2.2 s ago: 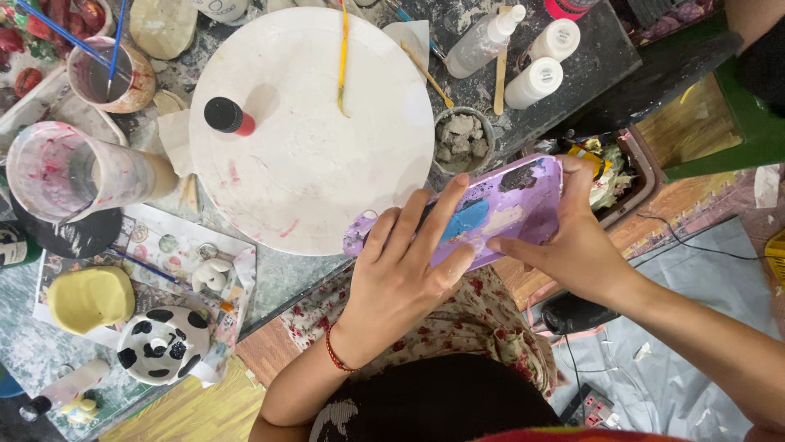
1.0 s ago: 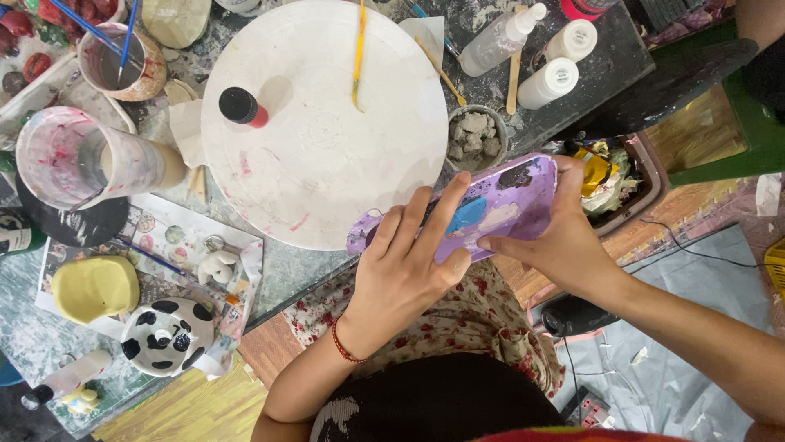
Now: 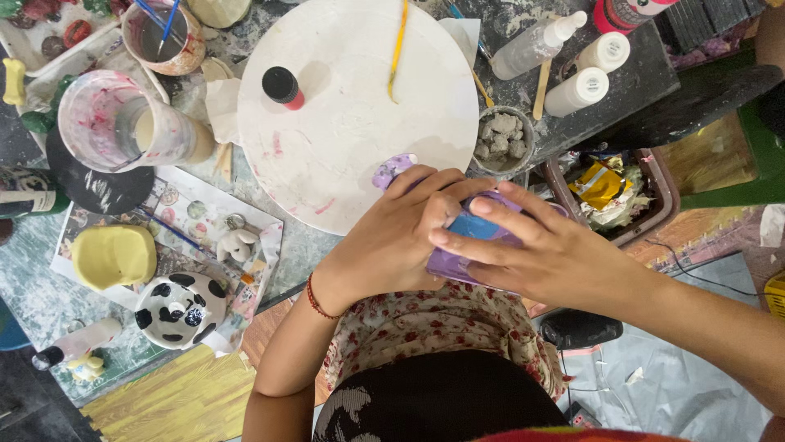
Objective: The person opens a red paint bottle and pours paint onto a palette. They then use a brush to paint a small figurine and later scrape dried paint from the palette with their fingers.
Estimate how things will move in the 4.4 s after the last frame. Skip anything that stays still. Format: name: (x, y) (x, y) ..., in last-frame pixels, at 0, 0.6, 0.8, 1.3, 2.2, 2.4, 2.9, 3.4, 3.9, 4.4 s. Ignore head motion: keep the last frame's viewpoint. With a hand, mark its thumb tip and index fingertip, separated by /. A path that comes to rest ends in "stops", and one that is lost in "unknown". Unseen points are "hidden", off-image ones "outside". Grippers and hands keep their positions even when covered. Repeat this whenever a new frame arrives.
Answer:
purple paint palette tray: (469, 228) (477, 239) (478, 240) (477, 238) (470, 231) (472, 232) (493, 236) (493, 236) (493, 236) (502, 236)
left hand: (451, 274)/(471, 191) (450, 289)/(484, 208) (452, 288)/(486, 203) (449, 293)/(490, 209) (452, 290)/(485, 204) (452, 295)/(487, 208) (472, 289)/(480, 229) (476, 286)/(497, 226) (475, 285)/(501, 224) (482, 288)/(507, 224)
right hand: (523, 289)/(472, 274) (498, 278)/(451, 258) (518, 293)/(463, 276) (470, 284)/(436, 250) (485, 272)/(444, 243) (517, 272)/(485, 243) (549, 256)/(555, 244) (518, 286)/(500, 259) (520, 276)/(497, 249) (530, 289)/(521, 259)

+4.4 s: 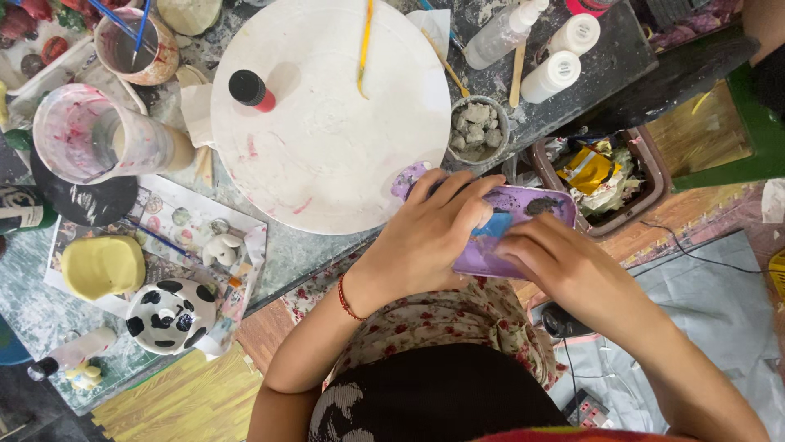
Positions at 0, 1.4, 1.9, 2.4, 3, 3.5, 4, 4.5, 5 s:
purple paint palette tray: (485, 227) (499, 232) (506, 236) (529, 216) (514, 231) (505, 242) (501, 247) (488, 245) (484, 249)
left hand: (469, 280)/(486, 215) (473, 288)/(498, 218) (488, 290)/(508, 222) (509, 271)/(528, 210) (493, 277)/(511, 224) (485, 292)/(497, 241) (486, 303)/(491, 250) (477, 300)/(468, 261) (468, 306)/(453, 279)
right hand: (517, 279)/(506, 249) (528, 287)/(502, 256) (529, 282)/(514, 260) (666, 193)/(665, 171) (579, 264)/(585, 218) (567, 279)/(573, 233) (564, 291)/(573, 239) (555, 267)/(565, 235) (556, 266)/(564, 239)

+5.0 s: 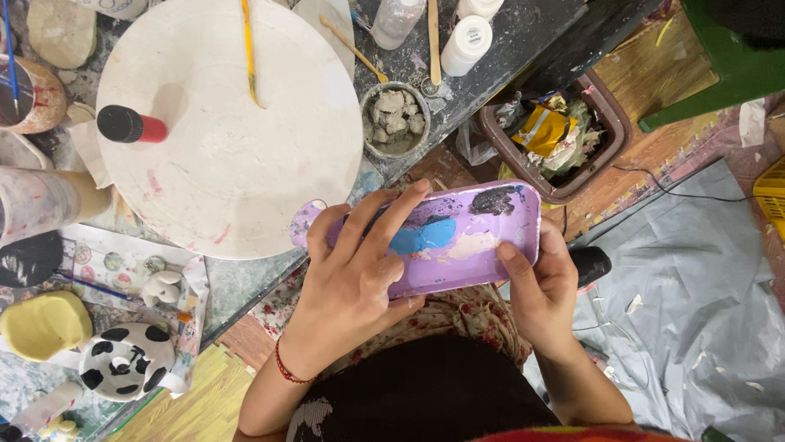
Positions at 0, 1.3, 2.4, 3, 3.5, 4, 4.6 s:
purple paint palette tray: (429, 243) (429, 248) (299, 235) (256, 221) (216, 238) (259, 218) (278, 212)
left hand: (418, 305)/(389, 285) (416, 312)/(389, 274) (296, 292)/(272, 231) (325, 238)/(315, 231) (292, 273)/(271, 261) (339, 273)/(325, 246) (351, 241)/(339, 216)
right hand: (508, 249)/(513, 219) (507, 260)/(512, 224) (372, 233)/(387, 182) (350, 199)/(349, 159) outside outside (369, 22)/(371, 12)

